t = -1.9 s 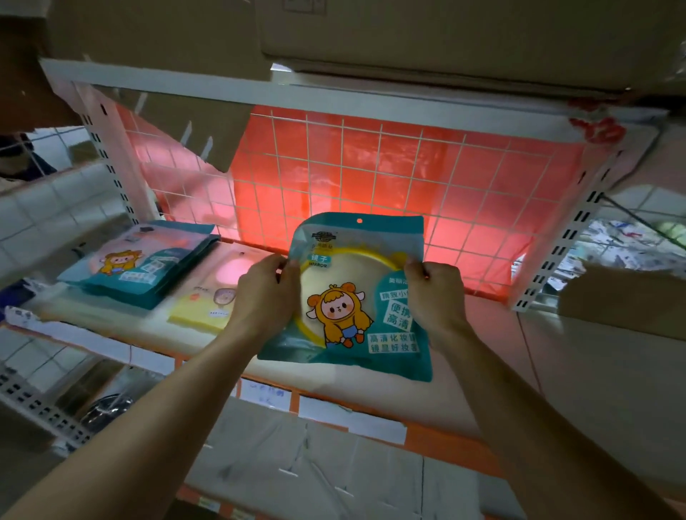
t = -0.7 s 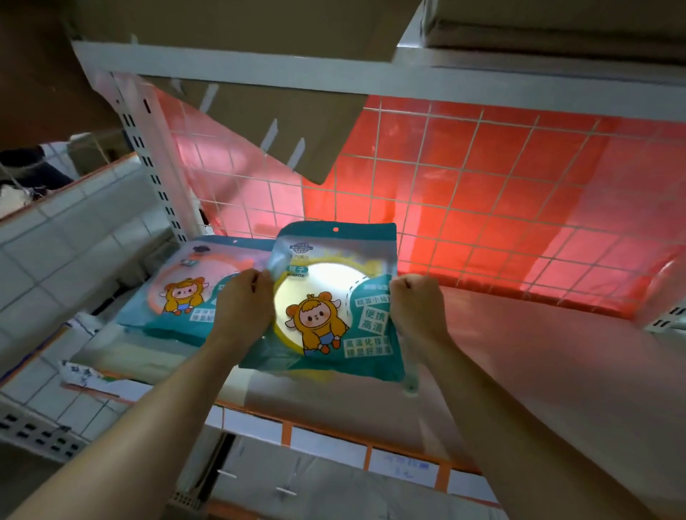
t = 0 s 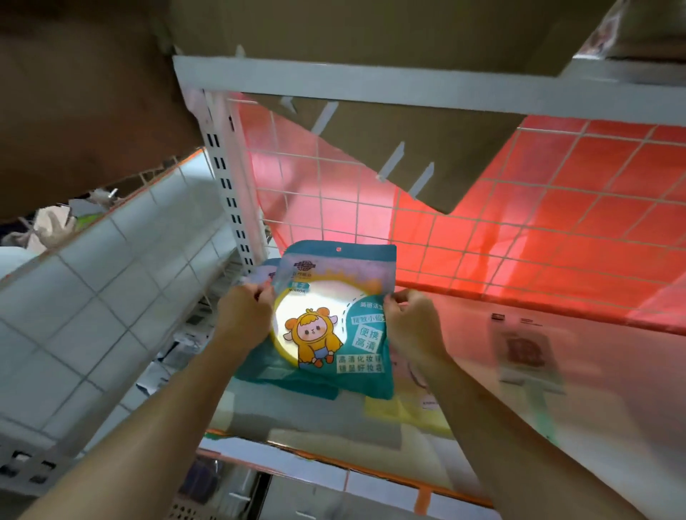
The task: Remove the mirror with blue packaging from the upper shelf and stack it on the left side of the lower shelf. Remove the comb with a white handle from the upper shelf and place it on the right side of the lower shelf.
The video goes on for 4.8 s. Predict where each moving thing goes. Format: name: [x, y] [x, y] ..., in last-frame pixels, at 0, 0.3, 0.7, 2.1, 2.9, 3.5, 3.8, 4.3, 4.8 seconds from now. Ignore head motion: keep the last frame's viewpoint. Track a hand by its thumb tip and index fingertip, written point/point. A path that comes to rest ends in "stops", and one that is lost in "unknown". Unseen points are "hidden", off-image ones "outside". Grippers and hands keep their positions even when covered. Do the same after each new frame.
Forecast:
yellow-rimmed mirror in blue pouch: [330, 319] [297, 320] [293, 323] [294, 319] [292, 320] [302, 309] stops
left hand: [266, 284]/[269, 306] [243, 286]/[246, 293] [240, 290]/[242, 298] [243, 288]/[246, 308] [245, 288]/[244, 315] [273, 275]/[282, 272] [406, 284]/[388, 303] outside outside
right hand: [388, 298]/[382, 310] [352, 306]/[344, 308] [352, 305]/[343, 304] [337, 312]/[343, 312] [340, 319]/[336, 348] [393, 316]/[387, 345] [520, 339]/[506, 347] outside unknown

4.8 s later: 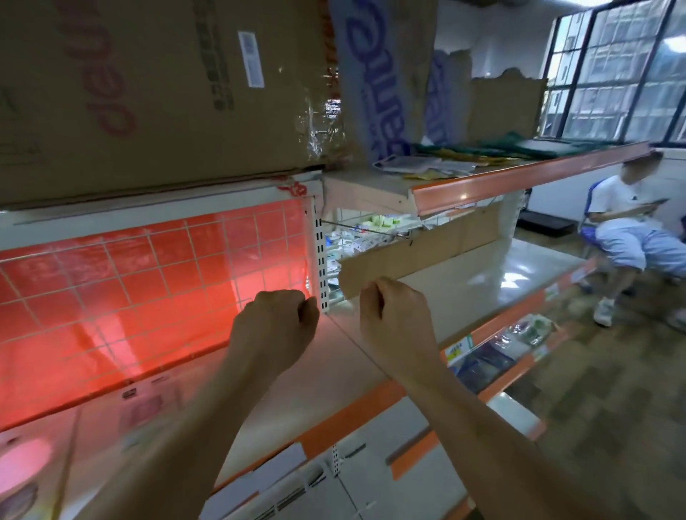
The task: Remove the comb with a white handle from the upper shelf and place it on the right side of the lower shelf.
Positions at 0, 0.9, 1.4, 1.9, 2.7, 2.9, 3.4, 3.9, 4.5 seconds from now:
packaged comb with white handle: [413, 164] [413, 164] [413, 164] [414, 165] [413, 141] [410, 146] [389, 169] [287, 240] [202, 338]
left hand: [311, 297]/[290, 324] [413, 158]/[405, 180] [422, 162]/[425, 178] [424, 159]/[434, 174] [406, 136]/[411, 151] [399, 136]/[408, 144] [369, 166]/[384, 174] [260, 246]/[268, 247] [175, 340]/[190, 359]
right hand: [368, 280]/[376, 312] [480, 146]/[478, 162] [468, 157]/[468, 163] [445, 169]/[447, 162] [470, 141]/[460, 142] [466, 163]/[458, 165] [449, 187]/[447, 191] [340, 278]/[357, 279] [250, 343]/[280, 362]

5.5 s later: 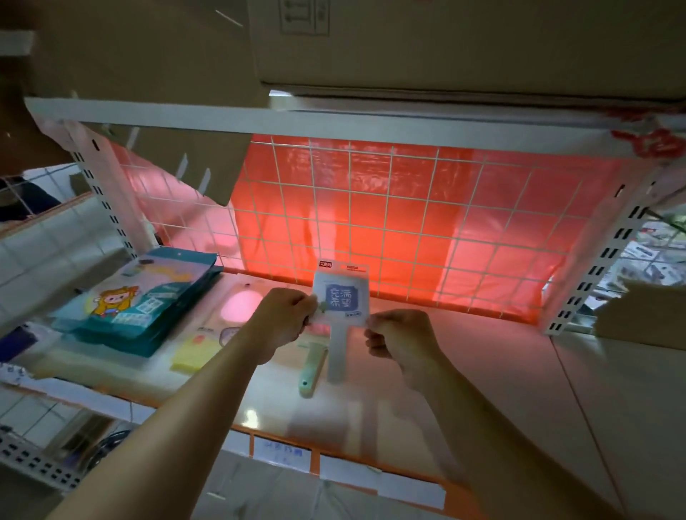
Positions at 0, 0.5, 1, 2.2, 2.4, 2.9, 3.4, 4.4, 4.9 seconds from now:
packaged comb with white handle: [341, 313] [326, 325] [323, 334] stops
left hand: [311, 299]/[309, 321] [309, 306]/[307, 322] [305, 316]/[305, 331] [305, 302]/[298, 314] [335, 290]/[330, 302] [528, 292]/[496, 305] outside outside outside
right hand: [369, 325]/[366, 327] [351, 337]/[343, 342] [342, 341]/[337, 339] [373, 317]/[366, 338] [406, 310]/[397, 323] [644, 311]/[616, 340] unknown

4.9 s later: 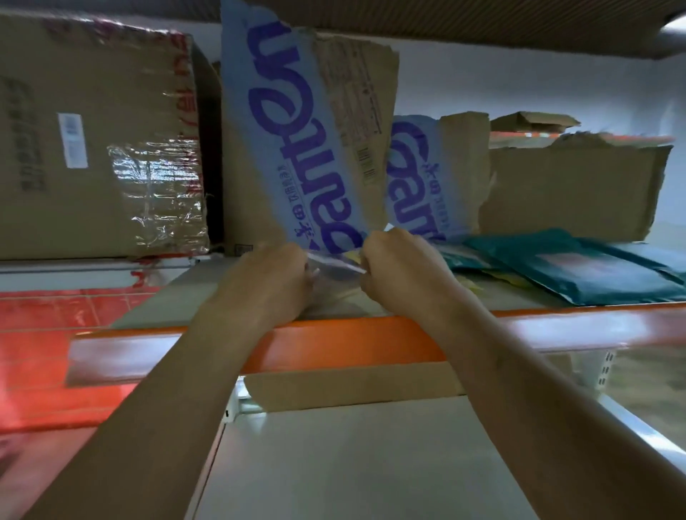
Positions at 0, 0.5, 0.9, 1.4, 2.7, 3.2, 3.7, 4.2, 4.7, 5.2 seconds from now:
packaged comb with white handle: [336, 267] [306, 243] [285, 247] [172, 263] outside [5, 403] outside outside outside outside
left hand: [315, 269]/[302, 285] [293, 248]/[291, 285] [252, 248]/[250, 253] [110, 257]/[120, 252] outside outside outside outside outside outside
right hand: [370, 267]/[371, 271] [377, 235]/[361, 245] [305, 276]/[306, 265] [212, 267]/[194, 281] outside [27, 392]/[5, 404] outside outside outside outside

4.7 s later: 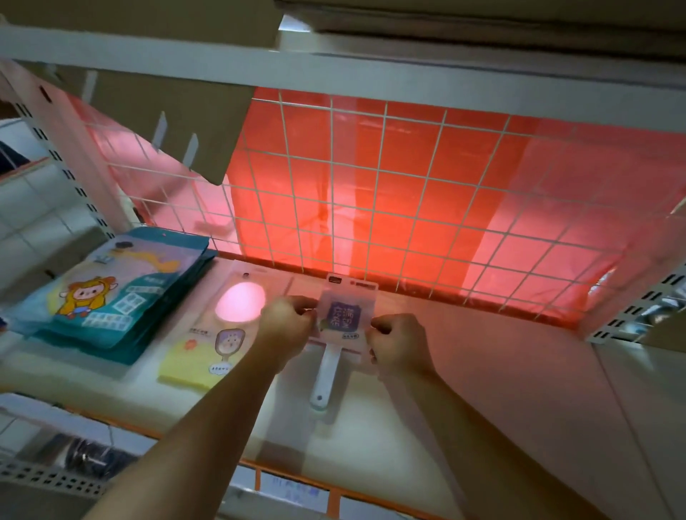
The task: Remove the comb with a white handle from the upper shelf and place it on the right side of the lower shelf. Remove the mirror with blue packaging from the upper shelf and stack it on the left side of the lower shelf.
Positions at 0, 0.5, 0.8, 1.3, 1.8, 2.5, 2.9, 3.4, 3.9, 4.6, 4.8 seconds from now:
packaged comb with white handle: [341, 329] [336, 335] [336, 335] [353, 347] stops
left hand: [315, 308]/[323, 306] [310, 318]/[321, 321] [309, 316]/[319, 323] [387, 289]/[374, 305] [646, 321]/[609, 351] unknown
right hand: [372, 334]/[365, 346] [363, 335]/[353, 342] [365, 335]/[351, 339] [450, 324]/[445, 339] outside unknown

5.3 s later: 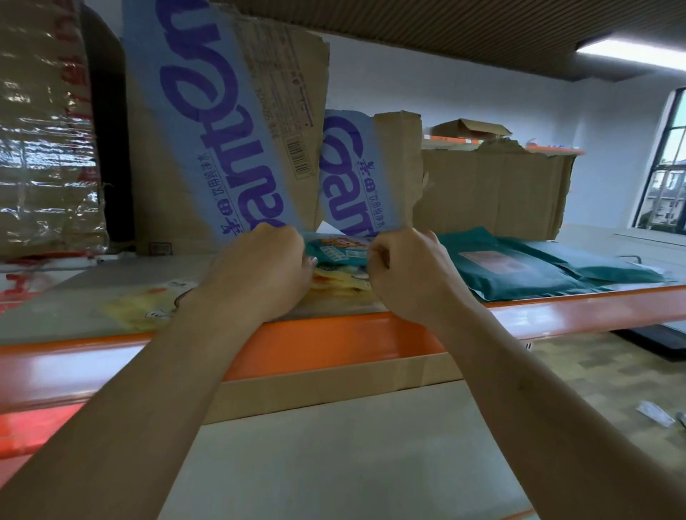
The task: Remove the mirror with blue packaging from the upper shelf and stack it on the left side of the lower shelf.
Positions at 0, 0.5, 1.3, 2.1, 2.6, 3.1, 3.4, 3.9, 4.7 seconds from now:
dark-rimmed mirror in blue pouch: [345, 252] [391, 250] [429, 241] [359, 267] [261, 298] [98, 475] outside outside outside
left hand: [319, 248]/[299, 260] [335, 257]/[327, 239] [390, 198]/[368, 220] [266, 234]/[271, 255] [178, 239]/[195, 252] [0, 374]/[36, 385] outside outside outside
right hand: [367, 248]/[366, 255] [422, 260]/[418, 256] [406, 229]/[405, 240] [392, 247]/[381, 215] [354, 244]/[336, 255] [264, 336]/[252, 361] [197, 388]/[192, 433] [77, 508]/outside [58, 496]/outside

